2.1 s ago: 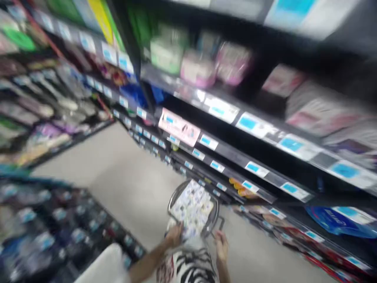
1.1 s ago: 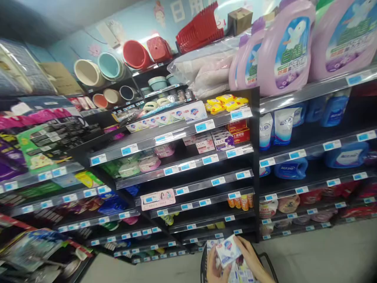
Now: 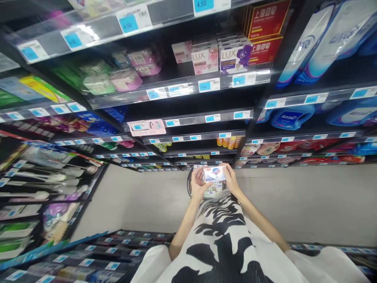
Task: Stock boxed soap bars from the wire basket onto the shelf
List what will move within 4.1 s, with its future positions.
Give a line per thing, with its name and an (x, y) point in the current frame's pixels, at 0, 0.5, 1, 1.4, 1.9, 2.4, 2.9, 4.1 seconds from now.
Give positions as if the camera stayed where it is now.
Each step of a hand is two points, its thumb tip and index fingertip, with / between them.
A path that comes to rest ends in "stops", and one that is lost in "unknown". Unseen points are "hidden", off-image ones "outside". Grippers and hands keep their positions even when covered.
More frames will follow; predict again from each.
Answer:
white and blue soap box: (214, 174) (217, 174) (211, 174) (211, 174) (215, 171) (220, 169) (221, 170) (222, 172)
left hand: (212, 183)/(200, 169) (214, 183)/(203, 170) (218, 183)/(204, 169) (218, 180)/(205, 168) (217, 178)/(208, 165) (215, 177)/(210, 164) (218, 178)/(208, 166) (218, 181)/(208, 167)
right hand: (223, 167)/(219, 168) (225, 167)/(222, 169) (216, 169)/(210, 167) (214, 172)/(208, 166) (220, 165)/(208, 165) (227, 160)/(210, 162) stops

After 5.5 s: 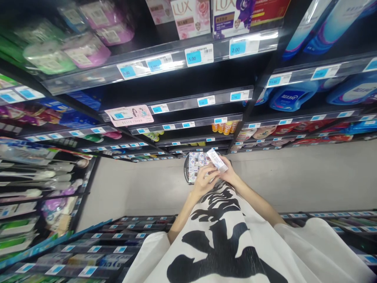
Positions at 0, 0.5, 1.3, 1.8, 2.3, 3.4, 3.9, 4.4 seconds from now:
white and blue soap box: (217, 160) (217, 169) (210, 160) (202, 163) (196, 164) (223, 26) hidden outside
left hand: (218, 175)/(220, 172) (212, 172)/(213, 170) (212, 169)/(206, 160) (211, 171)/(206, 162) (199, 165)/(198, 157) (207, 161)/(213, 159) (219, 172)/(219, 170) (219, 175)/(221, 171)
right hand: (217, 156)/(209, 157) (215, 160)/(210, 169) (213, 155)/(209, 153) (204, 165)/(205, 152) (206, 162)/(206, 162) (248, 34)/outside unknown

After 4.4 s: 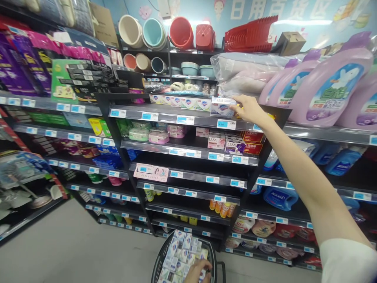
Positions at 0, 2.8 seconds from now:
left hand: (208, 279)/(212, 271) outside
right hand: (227, 106)/(228, 105) outside

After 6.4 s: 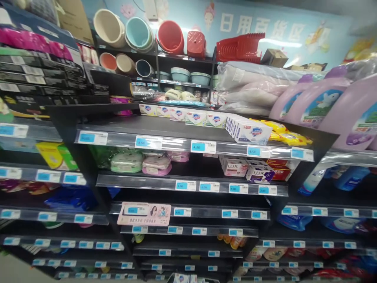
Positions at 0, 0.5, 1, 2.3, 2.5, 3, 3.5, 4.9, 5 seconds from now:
white and blue soap box: hidden hidden (192, 266) (227, 259) (231, 259) (237, 262) (236, 263) (200, 268) (199, 267)

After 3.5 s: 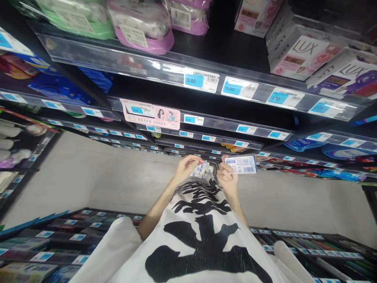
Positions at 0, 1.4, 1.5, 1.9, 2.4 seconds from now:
white and blue soap box: (241, 165) (209, 162) stops
left hand: (199, 162)/(201, 160) (202, 166)/(201, 159) (202, 167)/(200, 157) (201, 168)/(202, 157) (201, 166)/(200, 152)
right hand: (227, 164)/(229, 160) (211, 162)/(218, 152) (208, 165)/(215, 155) stops

